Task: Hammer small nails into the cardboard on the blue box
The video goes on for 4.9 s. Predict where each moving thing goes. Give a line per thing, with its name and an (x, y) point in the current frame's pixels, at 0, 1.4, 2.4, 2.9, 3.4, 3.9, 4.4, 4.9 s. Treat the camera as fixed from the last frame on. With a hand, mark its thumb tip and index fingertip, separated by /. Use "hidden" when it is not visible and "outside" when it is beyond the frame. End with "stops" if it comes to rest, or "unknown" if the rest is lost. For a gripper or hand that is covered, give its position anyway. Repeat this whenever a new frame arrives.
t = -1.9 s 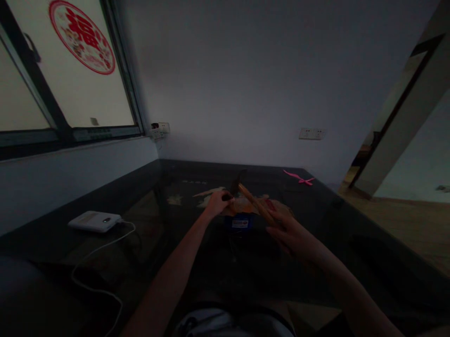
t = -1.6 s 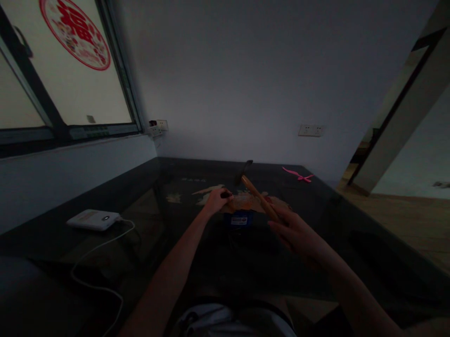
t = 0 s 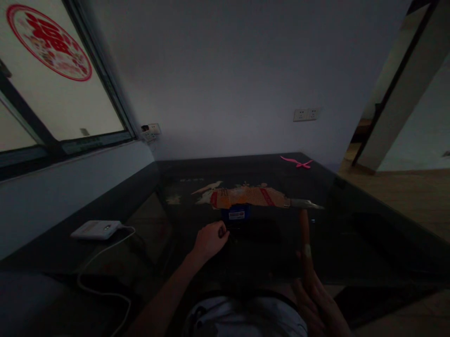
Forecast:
claw hammer with wooden handle: (305, 238) (300, 236) (253, 186) (249, 186) (250, 191) (249, 196) (250, 195) (252, 192)
small metal nail: (228, 232) (227, 184) (231, 191) stops
left hand: (227, 233)/(225, 235) (227, 184)/(226, 184) (230, 191)/(230, 190) stops
right hand: (311, 284)/(300, 260) (309, 281)/(302, 262) (260, 214)/(257, 194) (259, 211)/(255, 193) (260, 217)/(255, 199) (262, 219)/(256, 203) stops

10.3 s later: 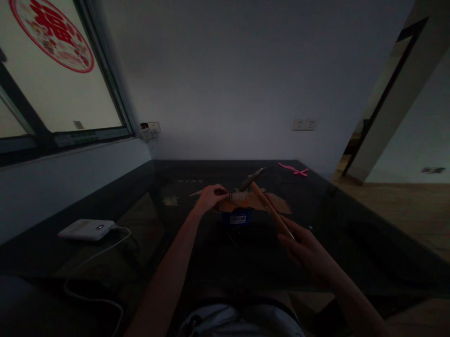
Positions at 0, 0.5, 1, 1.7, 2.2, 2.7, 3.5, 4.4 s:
claw hammer with wooden handle: (269, 206) (254, 203) (254, 199) (274, 213) (274, 213) (284, 222) (305, 245) (303, 249)
left hand: (227, 196)/(228, 194) (224, 196)/(225, 195) (224, 196)/(225, 195) (227, 195)/(227, 194) (227, 196)/(227, 195) (227, 206)/(229, 204) (232, 247)/(234, 246) (232, 243)/(234, 243)
right hand: (278, 235)/(273, 217) (265, 233)/(259, 213) (262, 227)/(258, 211) (284, 242)/(279, 225) (283, 244)/(279, 227) (294, 257)/(288, 237) (314, 285)/(308, 265) (312, 292)/(307, 271)

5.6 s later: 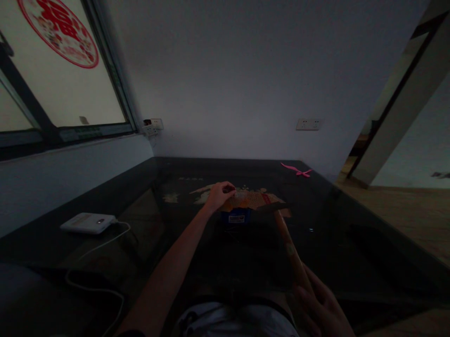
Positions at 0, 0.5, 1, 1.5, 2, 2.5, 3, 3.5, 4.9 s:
claw hammer with wooden handle: (288, 240) (268, 193) (260, 193) (257, 199) (257, 199) (259, 196) (258, 196) (258, 197) (257, 203)
right hand: (296, 282)/(295, 260) (274, 220)/(271, 202) (269, 219)/(264, 200) (266, 225)/(260, 206) (267, 224)/(260, 205) (269, 223)/(262, 203) (268, 224)/(263, 203) (268, 224)/(262, 205) (267, 229)/(262, 211)

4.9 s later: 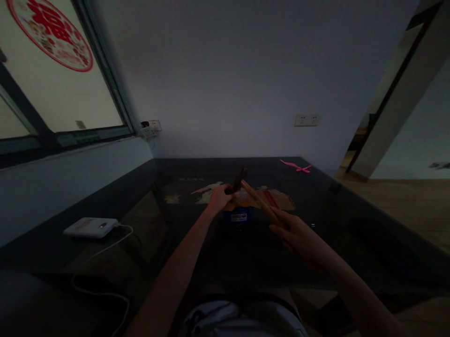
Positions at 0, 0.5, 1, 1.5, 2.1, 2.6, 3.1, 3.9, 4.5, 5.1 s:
claw hammer with wooden handle: (259, 200) (260, 198) (261, 196) (260, 196) (259, 200) (282, 208) (326, 230) (333, 237) (312, 236) (302, 231)
small metal nail: hidden hidden hidden hidden hidden hidden hidden (241, 233) (237, 186) (238, 191)
left hand: (236, 194)/(235, 191) (236, 194)/(235, 192) (236, 193)/(235, 192) (236, 193)/(236, 192) (236, 194)/(235, 191) (235, 192)/(235, 187) (233, 217)/(234, 215) (237, 238)/(238, 237) (236, 189)/(237, 188) (238, 191)/(238, 190)
right hand: (270, 225)/(264, 208) (270, 224)/(266, 206) (271, 222)/(266, 205) (271, 224)/(266, 206) (271, 226)/(264, 209) (289, 243)/(287, 224) (334, 279)/(319, 255) (334, 278)/(324, 257) (317, 277)/(307, 257) (310, 274)/(300, 255)

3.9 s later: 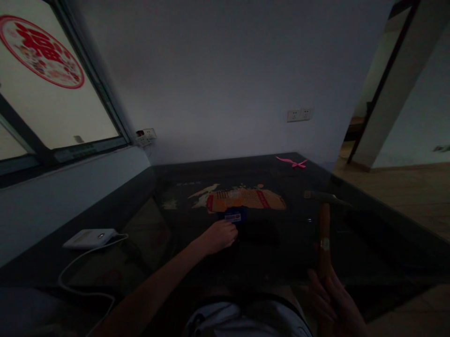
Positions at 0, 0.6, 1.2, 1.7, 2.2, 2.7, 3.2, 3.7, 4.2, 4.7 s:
claw hammer with wooden handle: (325, 231) (303, 232) (293, 228) (257, 193) (249, 192) (249, 197) (252, 196) stops
small metal nail: (236, 234) (227, 188) (231, 192) stops
left hand: (233, 240)/(234, 239) (226, 191)/(227, 190) (231, 192)/(231, 192) stops
right hand: (327, 273)/(317, 252) (309, 273)/(300, 254) (302, 271)/(294, 252) (263, 220)/(261, 201) (260, 218)/(255, 199) (261, 221)/(253, 202) (262, 221)/(257, 203) stops

